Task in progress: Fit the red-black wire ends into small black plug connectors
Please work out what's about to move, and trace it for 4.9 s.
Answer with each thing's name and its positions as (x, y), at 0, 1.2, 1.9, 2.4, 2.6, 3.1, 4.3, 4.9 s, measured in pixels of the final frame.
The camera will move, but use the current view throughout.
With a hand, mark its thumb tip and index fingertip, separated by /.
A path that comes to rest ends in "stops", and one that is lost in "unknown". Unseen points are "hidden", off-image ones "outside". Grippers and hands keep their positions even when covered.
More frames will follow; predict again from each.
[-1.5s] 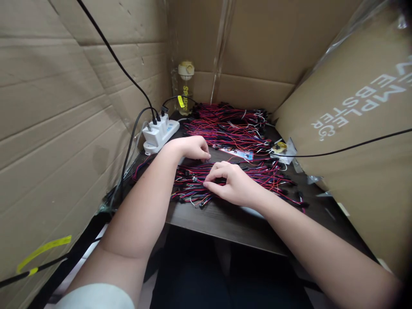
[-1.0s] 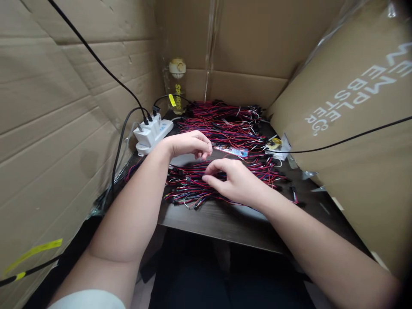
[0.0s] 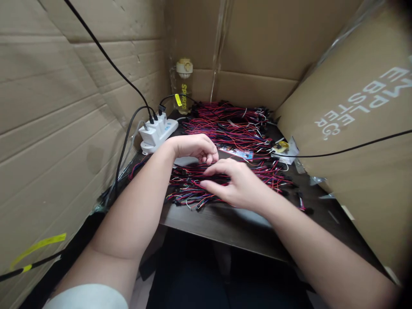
red-black wire harness with black plugs: hidden (218, 164) (223, 135) (225, 143) (225, 146) hidden hidden hidden
left hand: (216, 156)/(217, 162) (204, 178)/(213, 171) (158, 92)/(164, 88) (178, 100)/(173, 105) (191, 114)/(191, 116) (185, 162)/(190, 157) (210, 164)/(206, 166) (223, 158)/(212, 163)
right hand: (202, 182)/(202, 177) (218, 151)/(221, 152) (281, 110)/(278, 124) (269, 117)/(267, 126) (259, 129)/(254, 121) (258, 179)/(254, 168) (265, 145)/(263, 137) (234, 161)/(230, 170)

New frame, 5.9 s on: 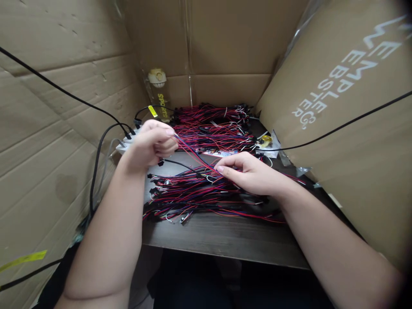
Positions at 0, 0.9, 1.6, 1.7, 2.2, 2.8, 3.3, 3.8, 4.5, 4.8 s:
red-black wire harness with black plugs: (198, 158) (196, 146) (189, 137) (189, 137) (188, 131) (190, 127) (193, 126) (193, 109) (209, 107) (206, 165)
left hand: (175, 135)/(153, 144) (171, 124)/(147, 135) (162, 111)/(141, 132) (164, 112)/(142, 134) (167, 118)/(145, 135) (163, 110)/(142, 132) (169, 116)/(145, 134) (131, 107)/(128, 137) (160, 123)/(144, 140) (179, 165)/(170, 172)
right hand: (215, 171)/(221, 182) (222, 181)/(218, 178) (214, 179)/(211, 178) (209, 178)/(209, 178) (209, 169)/(215, 173) (213, 164)/(219, 170) (215, 163)/(220, 169) (256, 148)/(255, 149) (226, 199)/(218, 179) (223, 194)/(222, 188)

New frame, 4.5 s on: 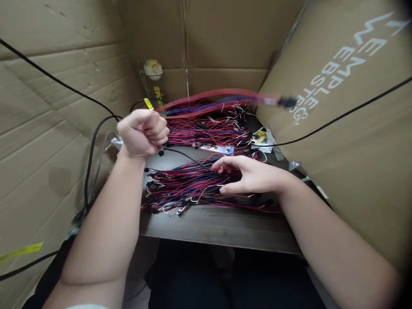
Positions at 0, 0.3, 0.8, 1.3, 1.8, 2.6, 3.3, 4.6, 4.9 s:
red-black wire harness with black plugs: (206, 100) (202, 159) hidden hidden hidden hidden hidden hidden hidden
red-black wire harness with black plugs: hidden hidden (219, 172) (220, 164) (208, 148) (188, 134) (187, 113) (189, 133) (190, 131)
left hand: (157, 115)/(141, 132) (176, 158)/(167, 166) (196, 168)/(200, 161) (205, 180)/(205, 170) (169, 139)/(174, 141) (143, 121)/(144, 127) (133, 121)/(137, 126) (129, 119)/(123, 131) (127, 117)/(119, 129)
right hand: (222, 191)/(214, 173) (219, 186)/(218, 181) (228, 182)/(232, 182) (227, 165)/(231, 166) (232, 178)/(232, 170) (224, 206)/(222, 194) (218, 178)/(224, 180) (231, 185)/(229, 193) (224, 183)/(230, 184)

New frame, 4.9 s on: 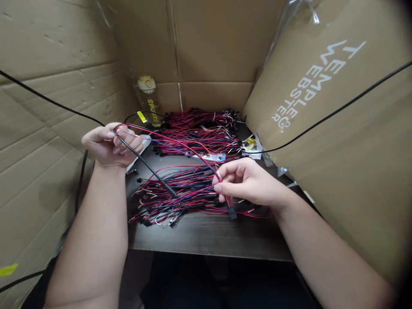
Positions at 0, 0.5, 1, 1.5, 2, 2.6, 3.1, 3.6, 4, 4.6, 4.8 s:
red-black wire harness with black plugs: (178, 143) (179, 149) (180, 150) (196, 163) (211, 171) (213, 181) (209, 183) (222, 183) (229, 180) (230, 175) (231, 171)
left hand: (117, 133)/(111, 144) (116, 134)/(108, 144) (117, 134)/(110, 147) (142, 154)/(137, 161) (164, 163)/(170, 168) (166, 159)/(173, 165) (168, 159)/(175, 166) (177, 162)/(183, 162) (200, 175)/(203, 173) (204, 165)/(204, 165) (202, 161)/(201, 162)
right hand: (211, 193)/(218, 193) (214, 173)/(216, 181) (214, 178)/(216, 186) (216, 173)/(224, 182) (216, 172)/(227, 181) (211, 186)/(206, 186) (209, 188)/(212, 187) (210, 178)/(220, 184) (210, 173)/(218, 176) (216, 164)/(214, 174) (217, 163)/(216, 171)

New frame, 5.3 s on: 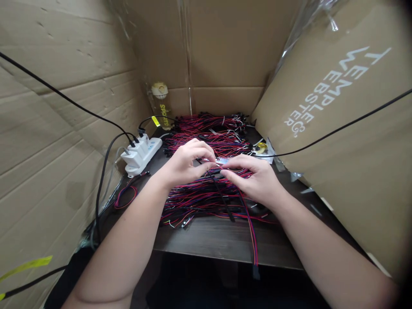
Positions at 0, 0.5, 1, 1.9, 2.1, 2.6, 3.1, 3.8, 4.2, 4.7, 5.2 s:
red-black wire harness with black plugs: (238, 187) (249, 182) (245, 183) (240, 191) (245, 192) (247, 195) (241, 194) (241, 190) (239, 197) (237, 206) (237, 205)
left hand: (216, 164)/(214, 165) (220, 166)/(220, 166) (224, 169)/(223, 168) (219, 176)/(218, 180) (220, 181)/(220, 178) (226, 170)/(222, 171) (228, 171)/(225, 169) (229, 173)/(229, 175) (225, 177)/(225, 179) (228, 177)/(224, 180) (225, 170)/(223, 175)
right hand: (222, 172)/(221, 166) (229, 166)/(231, 174) (231, 168)/(234, 180) (225, 176)/(225, 181) (228, 172)/(233, 184) (236, 166)/(239, 175) (229, 172)/(225, 167) (237, 172)/(233, 175) (244, 180)/(242, 180) (233, 178)/(234, 186) (234, 178)/(235, 184)

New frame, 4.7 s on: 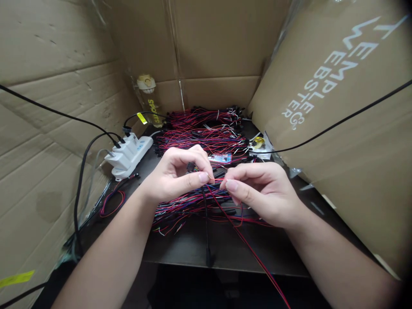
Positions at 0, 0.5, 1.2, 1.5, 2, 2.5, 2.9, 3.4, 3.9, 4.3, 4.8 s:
red-black wire harness with black plugs: (229, 217) (228, 216) (228, 215) (228, 224) (226, 234) (226, 240) (211, 244) (210, 246) (213, 249) (222, 254) (224, 253)
left hand: (217, 182)/(213, 185) (213, 174)/(212, 179) (216, 180)/(208, 179) (219, 176)/(214, 178) (223, 177)/(224, 176) (224, 180)/(216, 185) (226, 185)/(215, 187) (227, 189)/(216, 190) (229, 191)/(223, 183) (228, 188)/(222, 191) (222, 181)/(226, 179)
right hand: (224, 183)/(225, 192) (225, 182)/(227, 189) (226, 183)/(226, 189) (218, 184)/(223, 191) (217, 184)/(219, 190) (220, 184)/(218, 190) (222, 186)/(222, 194) (222, 188)/(222, 197) (222, 187)/(224, 196) (222, 192)/(233, 201) (223, 188)/(226, 198)

